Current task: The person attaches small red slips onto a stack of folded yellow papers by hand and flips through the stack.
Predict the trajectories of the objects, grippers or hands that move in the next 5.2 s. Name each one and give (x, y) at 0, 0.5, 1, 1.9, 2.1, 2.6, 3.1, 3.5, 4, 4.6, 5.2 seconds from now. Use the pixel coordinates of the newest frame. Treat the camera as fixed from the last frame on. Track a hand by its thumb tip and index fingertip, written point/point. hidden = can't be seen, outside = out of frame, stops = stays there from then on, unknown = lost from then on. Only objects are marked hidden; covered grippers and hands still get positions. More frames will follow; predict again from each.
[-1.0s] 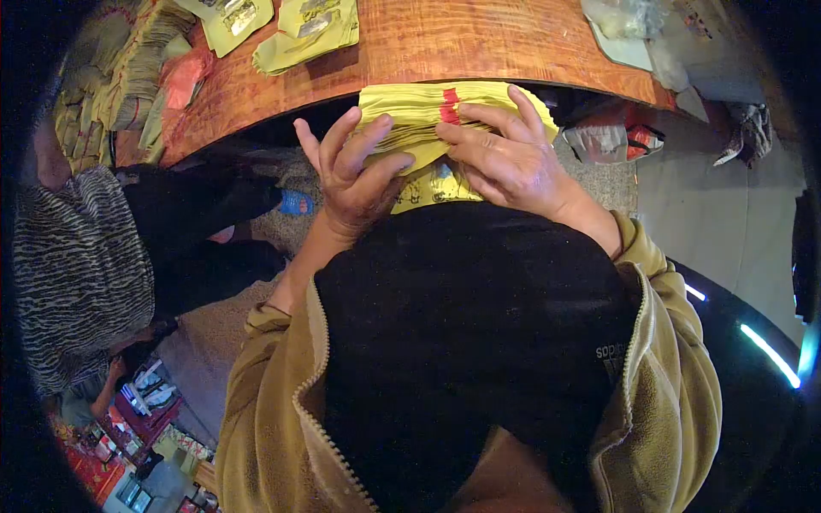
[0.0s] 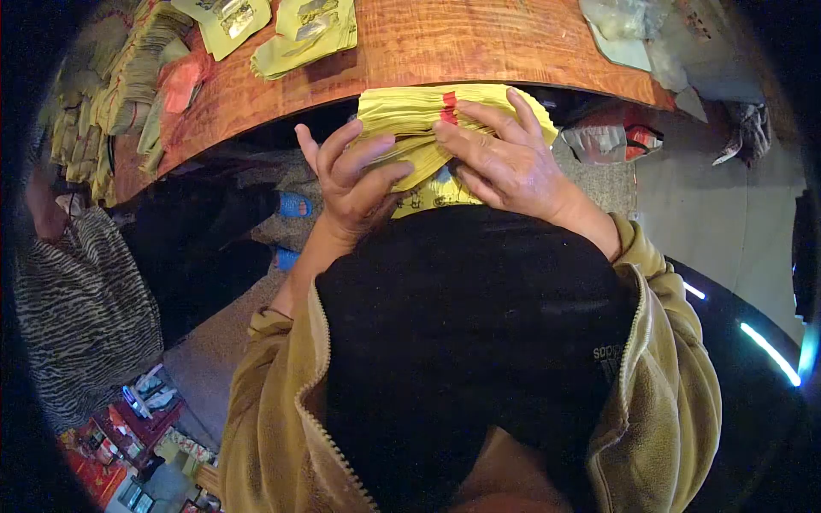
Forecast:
thick stack of yellow papers with red slips: (443, 124) (437, 120) (392, 164) (431, 149) (448, 153) (454, 154) (438, 151) (443, 150) (446, 150) (446, 150) (408, 219)
sheaf of yellow foil-printed papers: hidden hidden (409, 48) (338, 54) stops
left hand: (408, 175)/(405, 174) (406, 167)/(402, 153) (276, 58)/(272, 51) (419, 166)/(346, 101) (422, 184)/(345, 148) (415, 181)/(360, 172) (395, 192)/(402, 196) (403, 191)/(409, 193) (408, 191)/(408, 190) (400, 187)/(408, 189) (387, 220)/(341, 182)
right hand: (464, 170)/(438, 140) (460, 164)/(431, 143) (446, 10)/outside (465, 166)/(450, 119) (479, 174)/(467, 149) (475, 192)/(468, 183) (467, 186)/(451, 178) (471, 189)/(458, 182) (475, 188)/(460, 174) (475, 186)/(457, 175) (526, 63)/(482, 29)

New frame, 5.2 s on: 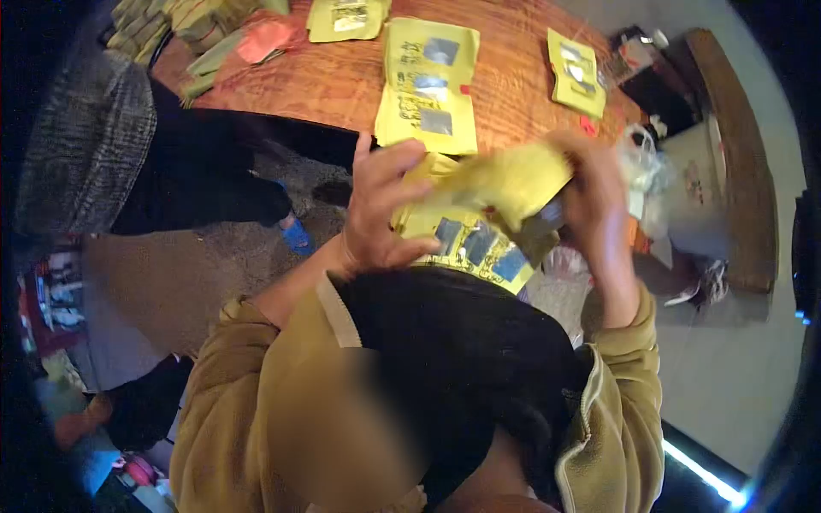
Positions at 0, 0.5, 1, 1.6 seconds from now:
thick stack of yellow papers with red slips: (462, 235) (460, 217) (475, 210) (480, 210)
sheaf of yellow foil-printed papers: (500, 182) (440, 78) (446, 113) (446, 113)
left hand: (436, 233)/(428, 187) (410, 179)/(397, 140) (443, 215)/(422, 145) (438, 221)/(428, 181)
right hand: (564, 171)/(551, 139) (413, 108)/(395, 97) (485, 238)/(493, 209) (481, 242)/(482, 223)

